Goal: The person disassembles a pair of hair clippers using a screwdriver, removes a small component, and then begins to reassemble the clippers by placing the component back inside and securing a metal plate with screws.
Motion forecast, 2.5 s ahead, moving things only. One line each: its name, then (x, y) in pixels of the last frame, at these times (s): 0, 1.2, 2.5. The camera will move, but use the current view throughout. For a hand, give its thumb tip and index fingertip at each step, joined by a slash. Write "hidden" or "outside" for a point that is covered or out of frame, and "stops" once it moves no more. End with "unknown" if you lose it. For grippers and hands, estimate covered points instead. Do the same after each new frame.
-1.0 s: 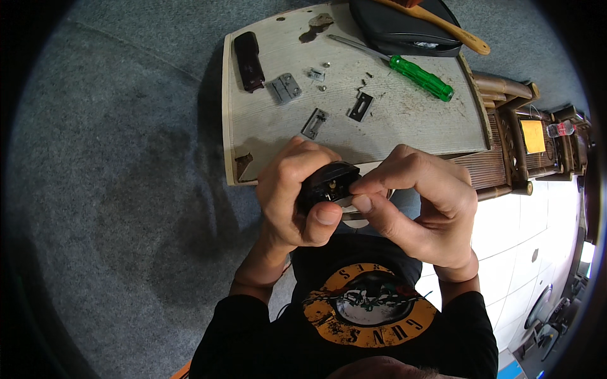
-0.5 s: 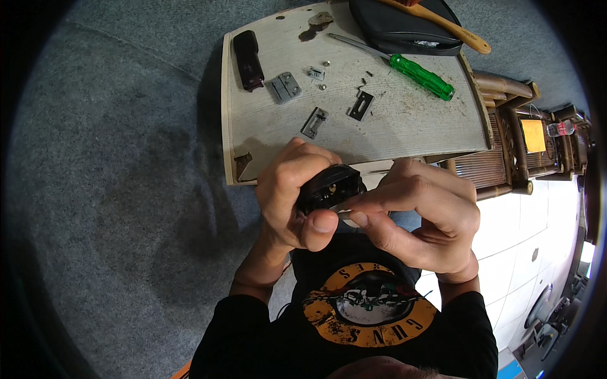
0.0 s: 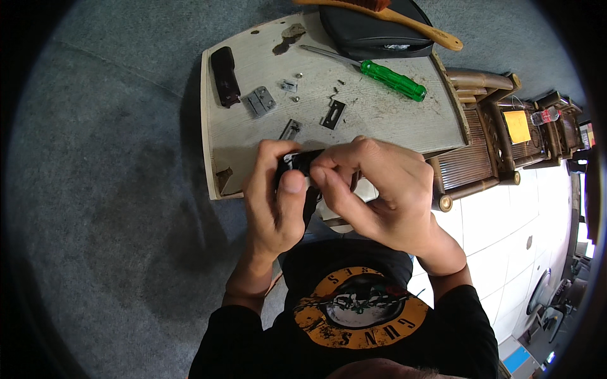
black hair clipper body: (302, 182) (250, 171) (256, 144)
small silver metal plate: (295, 163) (229, 136) (251, 104)
green-handled screwdriver: (368, 68) (368, 68) (382, 88)
left hand: (299, 174)/(300, 152) (196, 143)/(248, 122) (223, 115)/(255, 97)
right hand: (321, 181)/(328, 171) (402, 80)/(405, 68) (417, 109)/(407, 96)

